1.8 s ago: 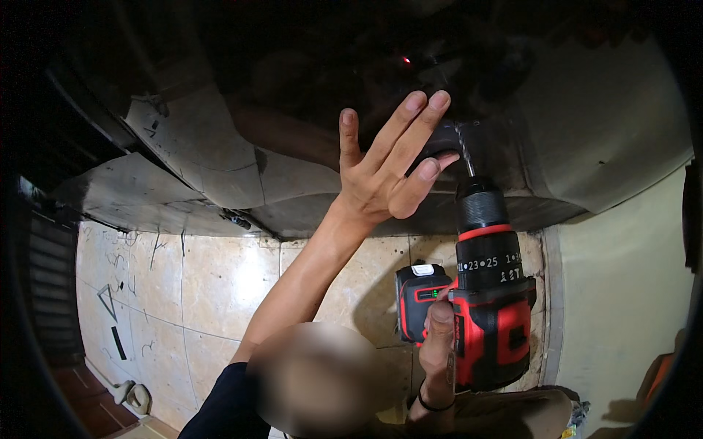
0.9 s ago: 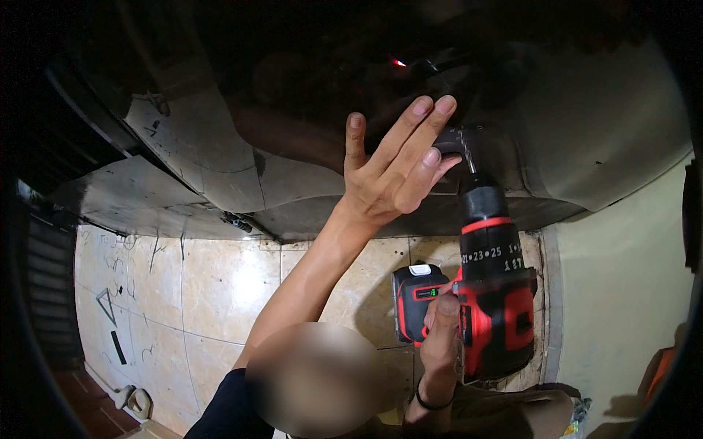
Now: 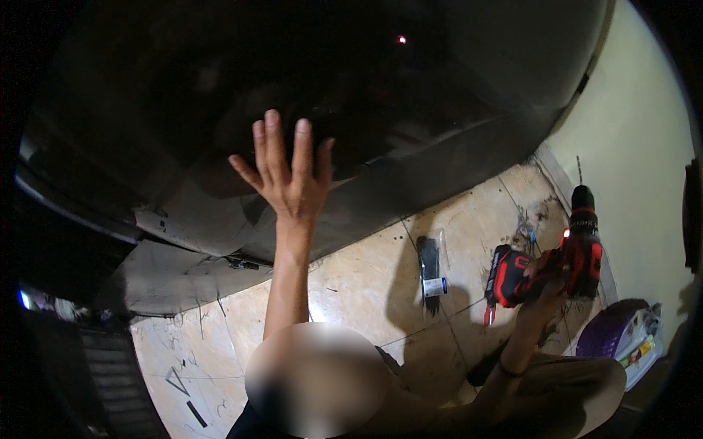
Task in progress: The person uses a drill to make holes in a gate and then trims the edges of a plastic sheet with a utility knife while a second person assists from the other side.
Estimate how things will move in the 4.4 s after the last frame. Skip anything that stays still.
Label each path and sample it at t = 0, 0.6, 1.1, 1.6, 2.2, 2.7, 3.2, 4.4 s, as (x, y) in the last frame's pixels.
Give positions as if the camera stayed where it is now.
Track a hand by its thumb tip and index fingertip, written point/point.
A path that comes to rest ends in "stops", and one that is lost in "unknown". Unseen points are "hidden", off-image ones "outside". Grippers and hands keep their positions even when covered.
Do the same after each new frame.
red and black cordless drill: (555, 267) (561, 259) (552, 253) stops
clear bag of black zip ties: (431, 272) (431, 272) (431, 272) (428, 264) (412, 289) (395, 297) (400, 292) (385, 316)
left hand: (326, 138)/(301, 120) (308, 133)/(269, 119) (295, 135)/(245, 129) (302, 135)/(256, 130) (331, 146)/(296, 129) (332, 152)/(301, 130) (320, 162)/(313, 128) (320, 174)/(306, 133)
right hand: (560, 275)/(552, 254) (561, 252)/(574, 251) (550, 250)/(561, 248) (436, 278)/(443, 277) (412, 302)/(417, 301) (403, 311)/(410, 310) (395, 307)/(406, 302) (152, 259)/(165, 250)

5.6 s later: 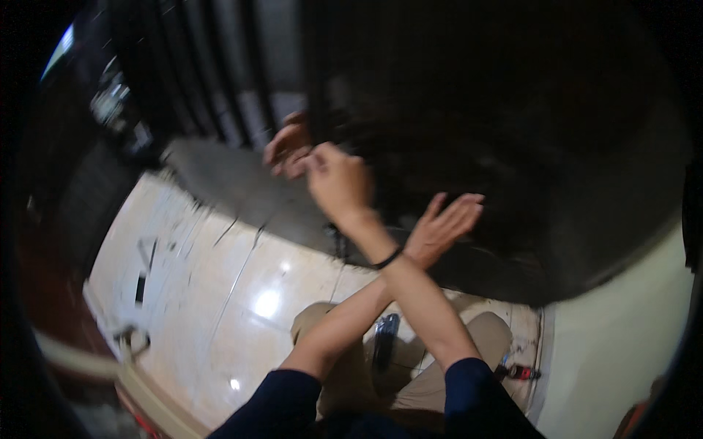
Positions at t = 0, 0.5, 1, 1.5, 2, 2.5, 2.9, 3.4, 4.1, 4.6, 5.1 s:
left hand: (457, 229)/(480, 206) (458, 229)/(474, 205) (449, 229)/(465, 204) (457, 230)/(475, 209) (521, 183)/(539, 165) (562, 183)/(584, 160) unknown
right hand: (314, 155)/(319, 157) (326, 149)/(332, 148) (600, 106)/(632, 95) (577, 119)/(604, 99) (523, 177)/(569, 168) (507, 203)/(541, 187) (502, 201)/(535, 184) (500, 197)/(531, 179) unknown

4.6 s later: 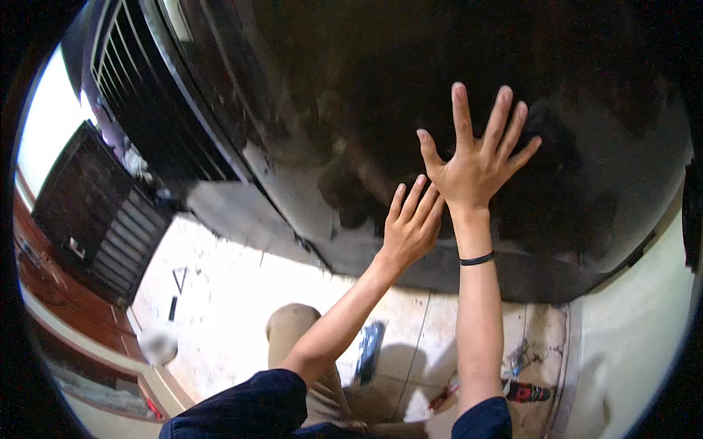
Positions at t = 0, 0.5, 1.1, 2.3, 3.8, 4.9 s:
left hand: (436, 214)/(440, 191) (390, 186)/(369, 154) (363, 198)/(348, 170) (366, 151)/(362, 119) outside (342, 139)/(324, 105)
right hand: (420, 130)/(452, 87) (414, 172)/(451, 136) (405, 174)/(435, 141) (419, 167)/(436, 137) (415, 165)/(433, 135) (434, 171)/(455, 139)

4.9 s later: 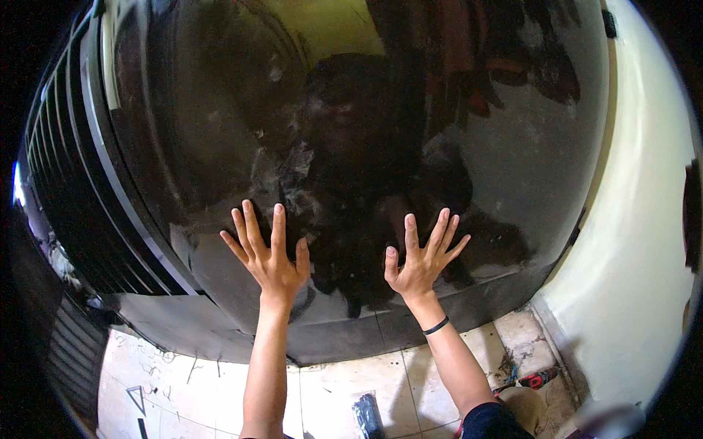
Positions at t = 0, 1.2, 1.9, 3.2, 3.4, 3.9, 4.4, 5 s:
left hand: (297, 237)/(276, 204) (359, 304)/(335, 276) (375, 283)/(341, 269) (381, 286)/(344, 273) (378, 282)/(341, 268) (377, 282)/(343, 268) stops
right hand: (389, 247)/(405, 214) (389, 244)/(409, 208) (381, 302)/(361, 297) (363, 282)/(355, 277) (366, 270)/(370, 278) (366, 275)/(380, 279) (362, 272)/(378, 276) (355, 272)/(368, 264)

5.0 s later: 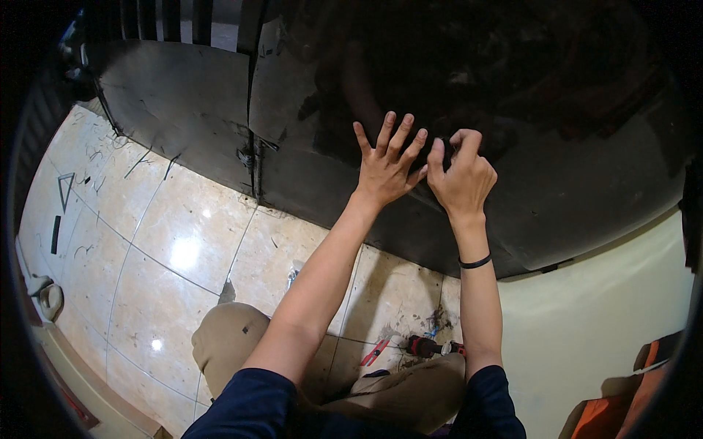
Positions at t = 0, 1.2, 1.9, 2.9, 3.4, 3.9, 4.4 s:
single black zip tie: (448, 142) (442, 172) (458, 151) (444, 140) hidden hidden hidden
right hand: (438, 140)/(456, 143) (436, 179)/(449, 180) (459, 159)/(460, 169) (444, 147)/(452, 155) (420, 141)/(434, 142) (415, 131)/(421, 155) (411, 153)/(421, 172)

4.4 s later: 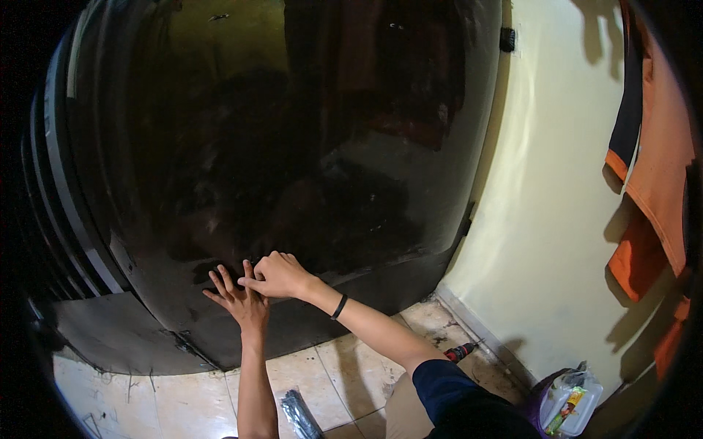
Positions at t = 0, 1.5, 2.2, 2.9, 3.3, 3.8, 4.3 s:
left hand: (260, 280)/(245, 261) (147, 265)/(119, 262) (138, 259)/(119, 266) (191, 244)/(163, 220) (199, 236)/(166, 219) (200, 236)/(172, 219) (193, 236)/(160, 217)
right hand: (242, 282)/(267, 284) (239, 261)/(268, 284) (239, 262)/(266, 284) (243, 260)/(268, 279) (174, 167)/(173, 96) (93, 96)/(87, 44) (81, 96)/(77, 45)

